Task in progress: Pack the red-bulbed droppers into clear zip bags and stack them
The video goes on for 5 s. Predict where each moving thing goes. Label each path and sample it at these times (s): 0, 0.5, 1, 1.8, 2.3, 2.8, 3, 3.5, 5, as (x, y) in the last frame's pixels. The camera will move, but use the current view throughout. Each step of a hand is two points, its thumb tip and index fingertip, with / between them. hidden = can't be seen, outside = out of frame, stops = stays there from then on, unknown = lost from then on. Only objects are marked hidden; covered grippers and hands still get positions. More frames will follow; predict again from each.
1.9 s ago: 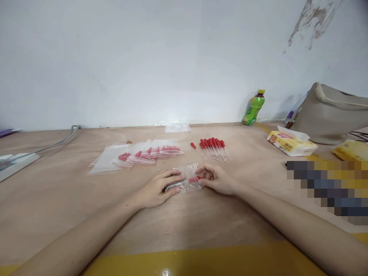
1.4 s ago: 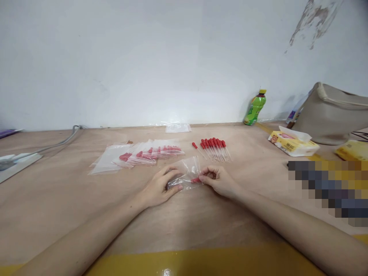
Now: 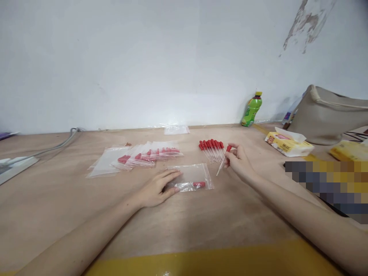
red-bulbed dropper: (224, 159) (206, 177) (190, 181) (191, 182) (191, 182) hidden hidden hidden hidden
red-bulbed dropper: hidden hidden (205, 149) (203, 144) (207, 137) (211, 165) (205, 172) (190, 176) hidden
red-bulbed dropper: (203, 151) (203, 151) (203, 151) (203, 151) (203, 151) (203, 151) (203, 151) (203, 151) (204, 170)
right hand: (225, 151)/(228, 144) (212, 176)/(214, 173) (208, 171)/(206, 173) (203, 143)/(205, 142) (206, 137)/(207, 134) (219, 158)/(223, 157) (210, 172)/(213, 169) (203, 174)/(203, 177) (209, 167)/(213, 166)

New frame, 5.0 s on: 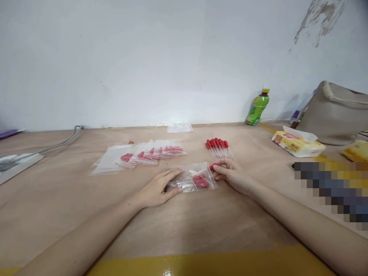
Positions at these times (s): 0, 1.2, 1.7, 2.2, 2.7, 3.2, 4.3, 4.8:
clear zip bag: (193, 177) (192, 177) (192, 178) (193, 178) (193, 177) (192, 177) (206, 151) (176, 149)
red-bulbed dropper: (208, 169) (193, 175) (193, 175) hidden hidden hidden hidden hidden
red-bulbed dropper: (216, 149) (214, 143) (220, 142) (218, 159) (203, 169) (193, 172) hidden hidden
left hand: (181, 189)/(185, 171) (181, 190)/(186, 174) (180, 190)/(186, 175) (180, 189)/(185, 173) (181, 189)/(186, 171) (180, 189)/(185, 171) (167, 170)/(170, 160) (116, 160)/(115, 163)
right hand: (213, 166)/(217, 165) (209, 146)/(212, 148) (216, 146)/(222, 137) (217, 156)/(222, 152) (209, 169)/(208, 167) (202, 165)/(205, 167) (218, 143)/(214, 143) (184, 149)/(185, 149)

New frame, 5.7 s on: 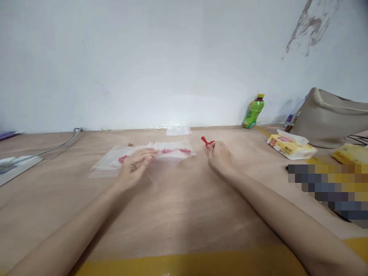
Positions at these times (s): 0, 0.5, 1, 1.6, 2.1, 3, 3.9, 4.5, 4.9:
clear zip bag: (148, 162) (191, 196) (192, 194) (189, 195) (190, 190) (190, 190) (193, 184) stops
red-bulbed dropper: (208, 144) (220, 168) (212, 170) (202, 185) (193, 191) (190, 193) (190, 193) (192, 188) (192, 188)
red-bulbed dropper: hidden hidden hidden hidden (220, 151) (217, 146) (211, 175) (202, 181) (199, 183)
left hand: (152, 158)/(157, 157) (186, 204)/(193, 185) (187, 206)/(194, 183) (186, 205)/(194, 181) (185, 202)/(190, 185) (179, 198)/(178, 195) (180, 193)/(185, 179) stops
right hand: (210, 146)/(211, 147) (215, 163)/(225, 152) (213, 165)/(215, 161) (211, 184)/(208, 181) (203, 190)/(202, 185) (211, 146)/(214, 150) (215, 170)/(219, 168) (208, 182)/(209, 181) (206, 183)/(203, 181)

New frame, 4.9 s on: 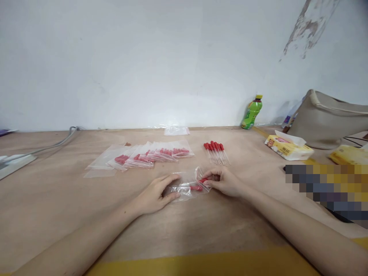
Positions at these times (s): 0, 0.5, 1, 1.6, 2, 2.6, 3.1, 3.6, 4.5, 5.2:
red-bulbed dropper: hidden (217, 151) (217, 151) (218, 149) (215, 146) (210, 169) (193, 182) (190, 183) (190, 183) hidden
red-bulbed dropper: hidden hidden hidden hidden hidden (221, 152) (221, 152) (220, 150) (224, 155) (197, 178)
left hand: (178, 193)/(183, 177) (179, 194)/(183, 177) (179, 195)/(184, 178) (178, 194)/(186, 185) (178, 194)/(186, 186) (179, 195)/(185, 177) (179, 194)/(185, 176) (179, 195)/(186, 182) (179, 194)/(185, 178) (179, 194)/(184, 175)
right hand: (204, 184)/(201, 182) (202, 185)/(198, 184) (203, 196)/(200, 192) (217, 146)/(219, 147) (211, 140)/(212, 141) (218, 160)/(221, 163) (203, 180)/(205, 180) (215, 152)/(217, 155) (218, 155)/(230, 145) (206, 178)/(204, 175)

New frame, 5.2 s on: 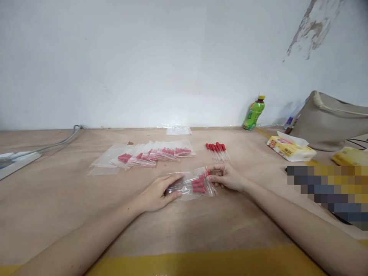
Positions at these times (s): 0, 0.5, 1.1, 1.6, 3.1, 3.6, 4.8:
clear zip bag: (191, 183) (193, 184) (194, 185) (194, 185) (191, 183) (192, 184) (189, 148)
red-bulbed dropper: (198, 178) (193, 180) (191, 181) (191, 181) hidden hidden hidden
red-bulbed dropper: (209, 151) (209, 151) (209, 147) (203, 146) (194, 176) hidden hidden
left hand: (181, 193)/(186, 175) (181, 193)/(187, 177) (181, 193)/(188, 180) (182, 194)/(188, 181) (181, 193)/(187, 174) (181, 193)/(186, 174) (133, 153)/(133, 151)
right hand: (207, 178)/(205, 174) (202, 178)/(204, 183) (209, 149)/(211, 151) (204, 148)/(205, 148) (200, 173)/(204, 176) (199, 179)/(203, 181) (200, 171)/(204, 172)

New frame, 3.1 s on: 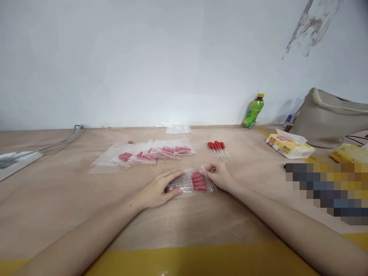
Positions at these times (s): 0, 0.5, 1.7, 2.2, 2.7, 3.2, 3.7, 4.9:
clear zip bag: (191, 180) (192, 181) (189, 146) stops
clear zip bag: (110, 156) (110, 156) (110, 156) (114, 152) (125, 134) (183, 169) (192, 179) (184, 179)
red-bulbed dropper: (215, 150) (215, 150) (215, 150) (215, 150) (215, 150) (215, 150) (215, 150) (216, 159)
left hand: (181, 190)/(186, 171) (181, 190)/(186, 171) (134, 152)/(133, 149) (108, 158)/(106, 165) (121, 141)/(123, 138) (173, 171)/(172, 168) (180, 190)/(189, 179) (181, 189)/(188, 178)
right hand: (200, 170)/(203, 174) (199, 176)/(202, 178) (200, 168)/(203, 170) (201, 177)/(195, 171) (201, 176)/(195, 171) (193, 183)/(191, 175) (201, 170)/(196, 167) (212, 156)/(221, 146)

